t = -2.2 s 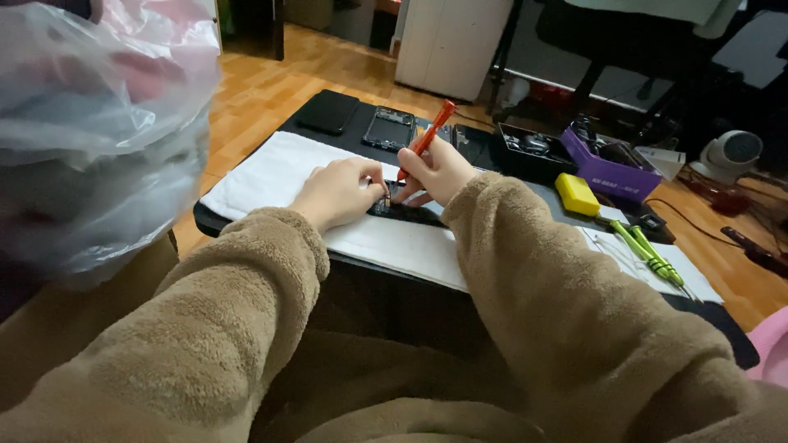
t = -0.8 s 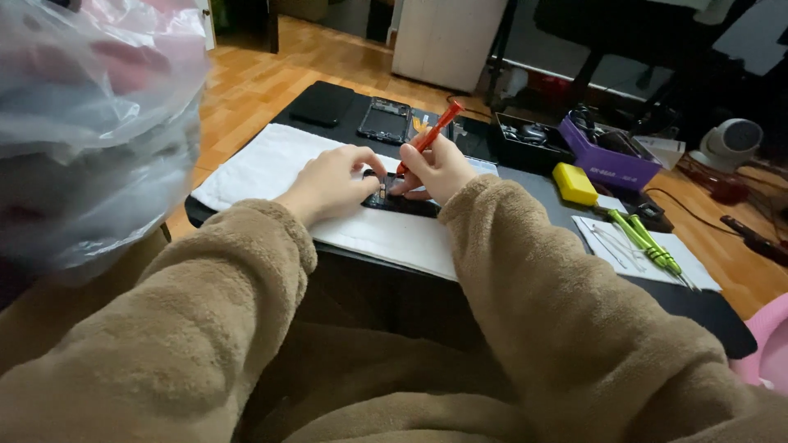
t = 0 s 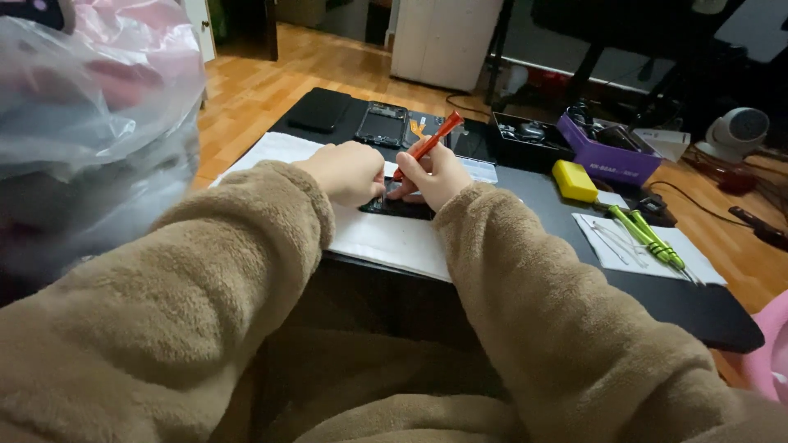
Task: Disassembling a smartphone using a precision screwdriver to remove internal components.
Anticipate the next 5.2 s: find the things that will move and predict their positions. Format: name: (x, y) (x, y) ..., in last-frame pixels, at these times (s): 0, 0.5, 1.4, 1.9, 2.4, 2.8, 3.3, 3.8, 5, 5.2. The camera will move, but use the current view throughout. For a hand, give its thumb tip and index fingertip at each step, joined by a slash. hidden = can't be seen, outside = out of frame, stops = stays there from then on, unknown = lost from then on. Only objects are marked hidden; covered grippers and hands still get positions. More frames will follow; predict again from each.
red precision screwdriver: (427, 145) (429, 147) (469, 177) (468, 169) (482, 166) (485, 167) (479, 173) (479, 175) (452, 143) (463, 145)
clear plastic screw box: (480, 171) (480, 171) (457, 168) (455, 176) (466, 177) (460, 170) (461, 170) (460, 167) (471, 170) (473, 171)
left hand: (381, 191)/(372, 194) (395, 197)/(378, 185) (428, 167)/(431, 164) (442, 172)/(446, 165) (447, 168)/(458, 169) (438, 141)/(447, 144) (376, 192)/(378, 182) (375, 198)/(376, 186) (382, 163)/(386, 154) (375, 178)/(380, 175)
right hand: (399, 152)/(402, 162) (399, 155)/(405, 162) (457, 178)/(458, 157) (460, 171)/(451, 160) (461, 169)/(458, 155) (462, 171)/(460, 157) (464, 176)/(459, 158) (470, 177)/(461, 157) (435, 153)/(434, 139) (463, 145)/(456, 135)

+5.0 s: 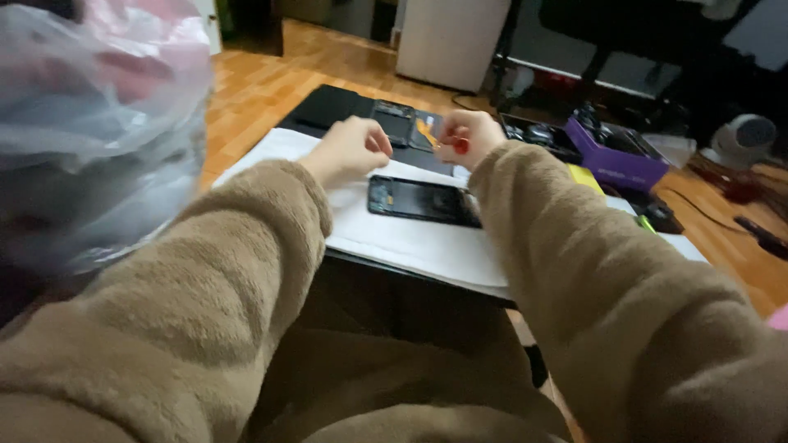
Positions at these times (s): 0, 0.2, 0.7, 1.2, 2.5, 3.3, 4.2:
red precision screwdriver: (457, 144) (467, 145) (463, 144) (529, 170) (535, 190) (524, 187) (503, 163)
left hand: (385, 163)/(390, 154) (378, 178)/(383, 175) (378, 172)/(383, 175) (375, 174)/(378, 173) (500, 195)/(503, 191) (521, 208)/(514, 200) (576, 268)/(574, 269)
right hand: (439, 154)/(438, 139) (467, 146)/(460, 135) (459, 151)/(458, 137) (526, 174)/(514, 163) (532, 200)/(525, 178) (520, 197)/(519, 176) (503, 168)/(504, 153)

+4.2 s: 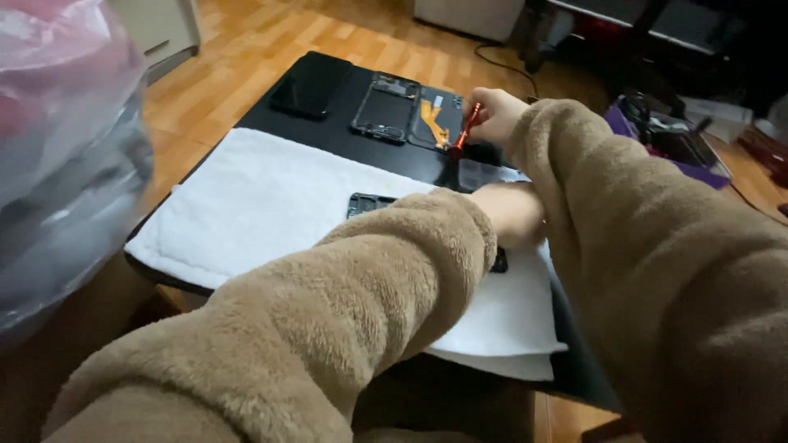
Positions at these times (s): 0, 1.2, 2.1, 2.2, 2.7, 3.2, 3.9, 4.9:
red precision screwdriver: (465, 130) (396, 124) (384, 134) (383, 134) (384, 134) (386, 132) (393, 129) (399, 125)
small blue-green circuit board: (362, 206) (362, 206) (362, 206) (362, 206) (362, 206) (332, 193) (335, 193) (331, 169)
left hand: (540, 234)/(539, 235) (278, 160)/(314, 163) (304, 174)/(321, 174) (304, 175)/(325, 175) (320, 178)/(329, 174) (327, 178)/(331, 176) (332, 177)/(329, 178) (335, 200)/(331, 162)
right hand: (466, 135)/(466, 120) (398, 85)/(362, 125) (351, 130)/(359, 157) (351, 128)/(357, 159) (361, 130)/(357, 152) (366, 124)/(362, 146) (378, 114)/(364, 132) (391, 107)/(372, 123)

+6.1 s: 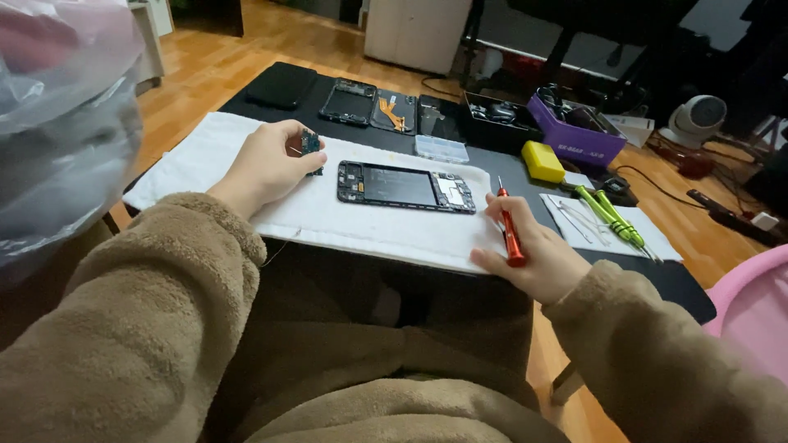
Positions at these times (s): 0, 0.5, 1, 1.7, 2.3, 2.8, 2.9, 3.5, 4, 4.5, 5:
red precision screwdriver: (508, 226) (500, 249) (503, 261) (401, 88) (467, 96) (521, 128) (529, 135) (518, 143) (499, 158) (481, 154) (477, 155)
small blue-green circuit board: (310, 148) (313, 148) (308, 148) (381, 114) (451, 137) (486, 149) (502, 159) (495, 168) (479, 164) stops
white towel: (323, 197) (320, 193) (318, 195) (320, 193) (320, 193) (322, 194) (318, 191) (315, 213) stops
left hand: (323, 157)/(322, 143) (323, 160)/(325, 145) (320, 160)/(322, 147) (388, 134)/(380, 102) (274, 142)/(247, 117) (263, 137)/(213, 112) (260, 137)/(209, 111) (264, 143)/(225, 115) (396, 175)/(383, 159) (395, 173)/(383, 164) (392, 173)/(384, 168)
right hand: (474, 256)/(488, 215) (504, 271)/(482, 248) (484, 281)/(491, 266) (378, 92)/(374, 102) (452, 119)/(450, 112) (496, 153)/(503, 149) (494, 155)/(510, 156) (500, 155)/(505, 157) (482, 169)/(486, 168) (468, 168)/(458, 155) (463, 171)/(454, 162)

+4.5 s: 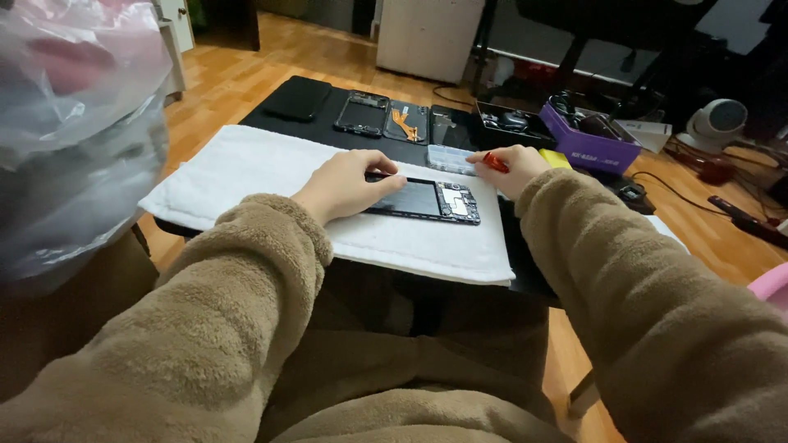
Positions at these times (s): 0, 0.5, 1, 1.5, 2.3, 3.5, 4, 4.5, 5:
red precision screwdriver: (494, 161) (490, 163) (505, 160) (512, 175) (529, 184) (517, 167) (517, 163) (523, 144) (483, 151)
left hand: (409, 180)/(396, 172) (406, 181)/(398, 176) (405, 180)/(399, 175) (403, 179)/(398, 176) (400, 178)/(397, 174) (398, 178)/(397, 173) (399, 178)/(397, 173) (411, 186)/(399, 170) (421, 218)/(405, 164)
right hand: (481, 176)/(471, 163) (476, 178)/(467, 170) (490, 172)/(492, 177) (506, 184)/(510, 184) (527, 191)/(515, 177) (520, 182)/(525, 183) (518, 175)/(524, 179) (510, 153)/(516, 165) (508, 111)/(456, 148)

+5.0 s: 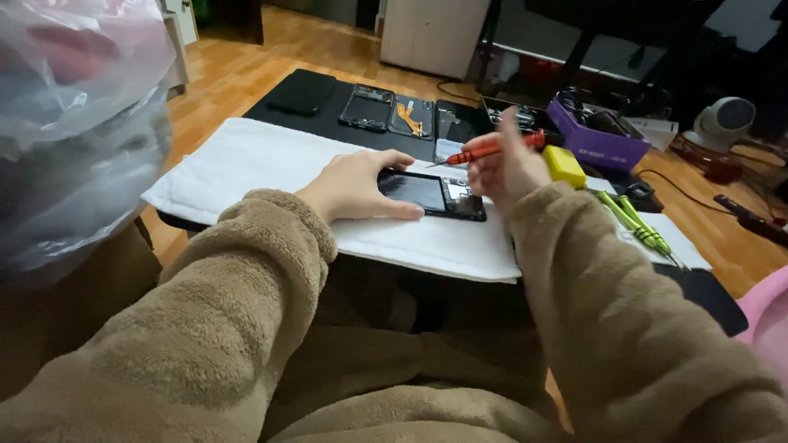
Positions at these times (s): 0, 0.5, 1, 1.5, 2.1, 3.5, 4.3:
red precision screwdriver: (490, 149) (509, 152) (525, 152) (527, 156) (523, 155) (529, 156) (518, 148)
left hand: (427, 216)/(411, 161) (428, 218)/(413, 165) (427, 217)/(413, 171) (427, 218)/(413, 173) (425, 216)/(409, 170) (427, 215)/(409, 176) (431, 213)/(414, 177)
right hand: (517, 108)/(463, 145) (513, 131)/(489, 154) (524, 137)/(501, 156) (529, 139)/(508, 161) (518, 140)/(500, 167) (531, 138)/(505, 162) (517, 132)/(492, 157)

